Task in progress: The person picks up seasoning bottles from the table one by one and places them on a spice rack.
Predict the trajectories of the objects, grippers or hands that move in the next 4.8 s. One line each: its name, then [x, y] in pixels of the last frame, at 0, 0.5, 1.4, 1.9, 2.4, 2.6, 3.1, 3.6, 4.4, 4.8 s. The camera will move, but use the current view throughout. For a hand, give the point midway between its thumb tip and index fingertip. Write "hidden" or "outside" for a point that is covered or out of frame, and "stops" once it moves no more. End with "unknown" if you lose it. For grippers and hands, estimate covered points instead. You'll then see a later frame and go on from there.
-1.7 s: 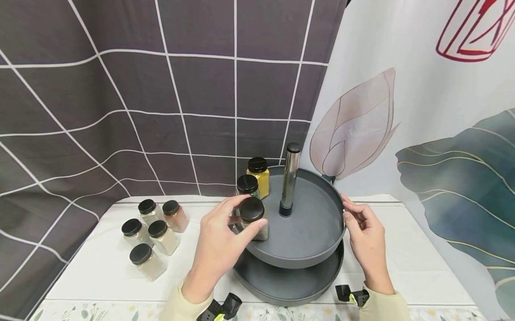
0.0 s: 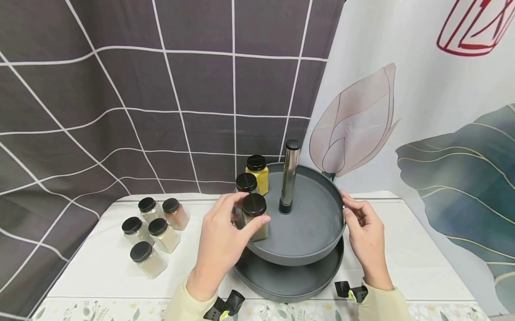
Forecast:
black-lidded jar of brown spice: [256, 217] [247, 209] stops
left hand: [262, 208] [242, 205] [173, 211] [133, 215] [133, 225] [134, 229] [144, 239] [149, 249] [148, 258] [148, 258]

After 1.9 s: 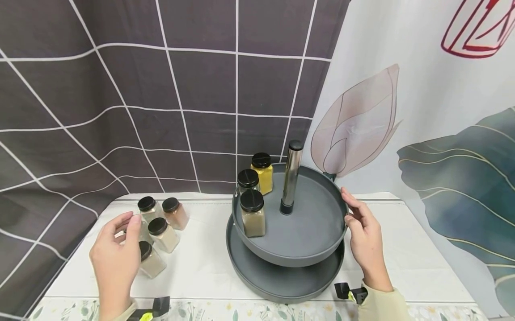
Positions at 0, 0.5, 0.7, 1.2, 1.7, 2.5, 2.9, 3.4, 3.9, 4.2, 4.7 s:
black-lidded jar of beige powder: [151, 260] [151, 260] [151, 260] [151, 260] [148, 260] [147, 260] [147, 259] [147, 259] [146, 257] [145, 255] [153, 250]
left hand: [133, 214] [133, 225] [134, 229] [144, 239] [149, 248] [148, 257] [148, 258] [147, 256] [146, 254] [146, 251] [153, 248]

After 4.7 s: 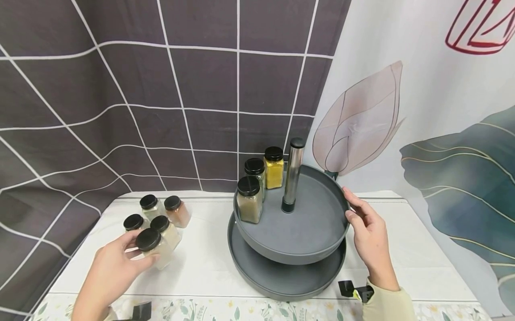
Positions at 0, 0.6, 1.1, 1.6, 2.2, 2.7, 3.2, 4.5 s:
black-lidded jar of beige powder: [154, 247] [159, 239] [167, 233] [176, 228] [194, 218] [210, 211] [225, 208] [262, 210]
left hand: [156, 246] [159, 240] [167, 232] [176, 226] [193, 217] [210, 210] [226, 206] [265, 208]

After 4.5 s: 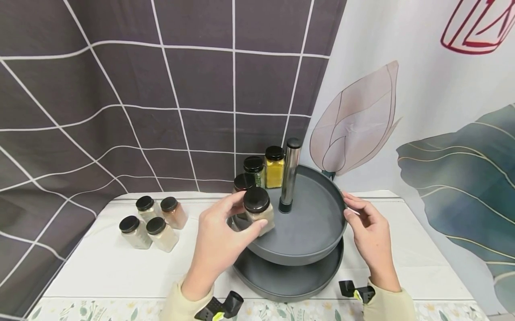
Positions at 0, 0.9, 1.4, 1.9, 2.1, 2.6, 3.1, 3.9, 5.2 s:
left hand: [262, 208] [266, 214] [268, 216] [267, 216] [266, 216] [261, 214] [234, 214] [179, 209] [132, 216]

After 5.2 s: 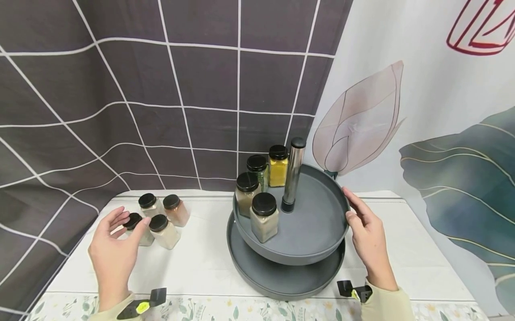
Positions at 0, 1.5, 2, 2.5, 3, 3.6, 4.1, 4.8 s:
black-lidded jar of grayish-white seasoning: [138, 229] [138, 229] [138, 228] [138, 229] [138, 229] [138, 229] [135, 229] [130, 220]
left hand: [135, 213] [129, 224] [131, 226] [132, 232] [133, 235] [133, 234] [129, 233] [125, 223]

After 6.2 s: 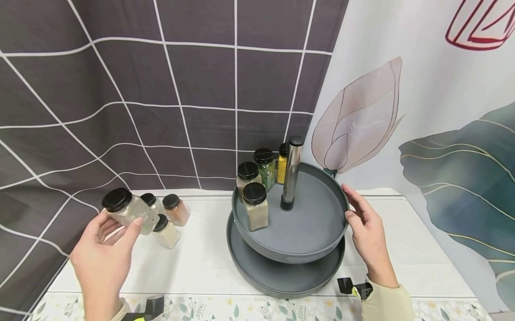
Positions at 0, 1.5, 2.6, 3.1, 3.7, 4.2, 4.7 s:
black-lidded jar of grayish-white seasoning: [131, 211] [186, 214] [215, 214] [236, 212] [258, 209] [265, 211] [271, 214]
left hand: [128, 215] [183, 218] [214, 219] [236, 216] [258, 213] [265, 216] [272, 217]

